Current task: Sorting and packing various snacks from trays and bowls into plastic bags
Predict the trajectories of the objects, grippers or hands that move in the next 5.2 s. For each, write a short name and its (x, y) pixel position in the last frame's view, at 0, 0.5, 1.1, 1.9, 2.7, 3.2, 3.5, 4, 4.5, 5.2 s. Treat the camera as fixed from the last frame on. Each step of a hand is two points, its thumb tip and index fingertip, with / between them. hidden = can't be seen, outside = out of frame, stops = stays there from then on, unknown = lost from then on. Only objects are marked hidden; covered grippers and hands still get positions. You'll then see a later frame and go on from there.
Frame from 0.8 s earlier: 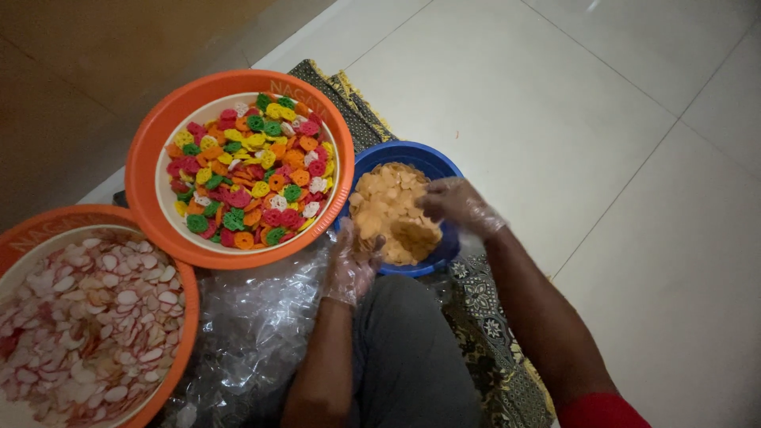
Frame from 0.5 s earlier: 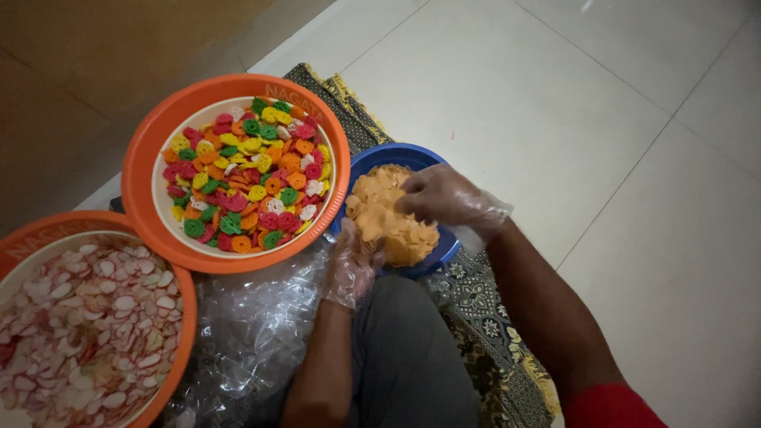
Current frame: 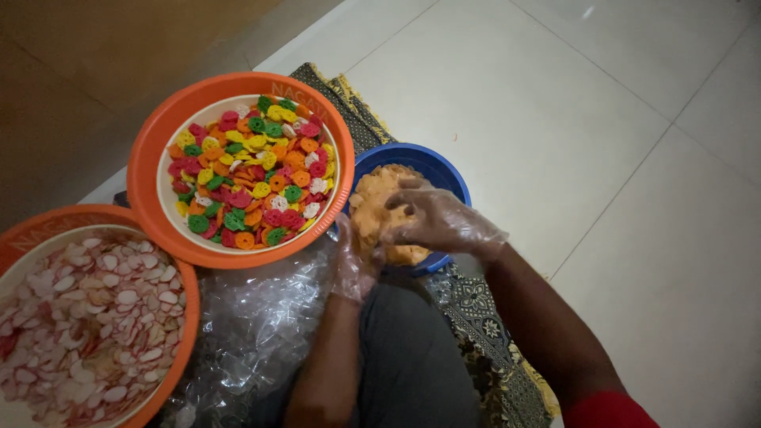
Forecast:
small clear plastic bag of tan crackers: (375, 235) (391, 212) (398, 220) (263, 327) outside outside outside outside outside outside
left hand: (338, 206)/(364, 207) (384, 228)/(372, 205) (393, 207)/(385, 200) (260, 282)/(269, 284) (176, 363)/(185, 365) (172, 373)/(186, 359) (190, 376)/(186, 365) (187, 365)/(188, 361) outside outside
right hand: (387, 234)/(382, 208) (400, 198)/(403, 194) (410, 213)/(419, 211) (274, 276)/(283, 280) outside/(157, 389) (201, 365)/(200, 356) (192, 352)/(197, 362) (183, 366)/(184, 367) outside outside

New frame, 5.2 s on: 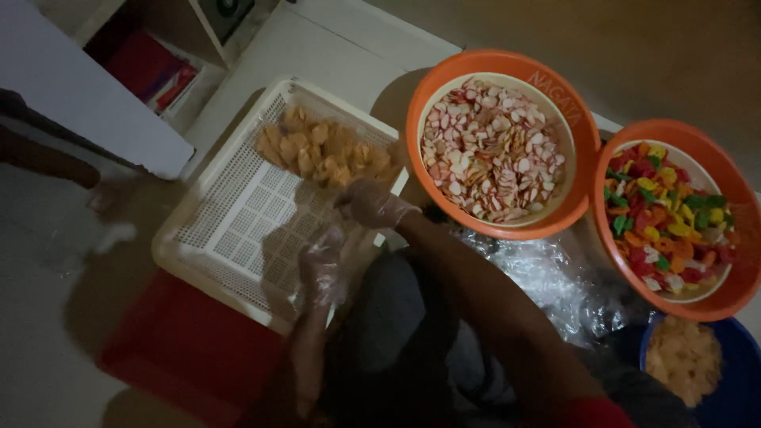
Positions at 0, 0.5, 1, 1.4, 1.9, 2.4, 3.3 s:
small clear plastic bag of tan crackers: (345, 226) (350, 214) (353, 210) (360, 202) (362, 202) (364, 204) (445, 233)
left hand: (342, 232)/(338, 239) (350, 221)/(349, 230) (353, 227)/(353, 223) (363, 222)/(342, 211) (362, 215)/(356, 222) (357, 247)/(345, 214) (570, 232)/(567, 211)
right hand: (345, 203)/(349, 213) (351, 207)/(347, 201) (363, 193)/(359, 185) (363, 193)/(358, 182) (373, 187)/(369, 181) (380, 191)/(375, 184) (609, 271)/(605, 264)

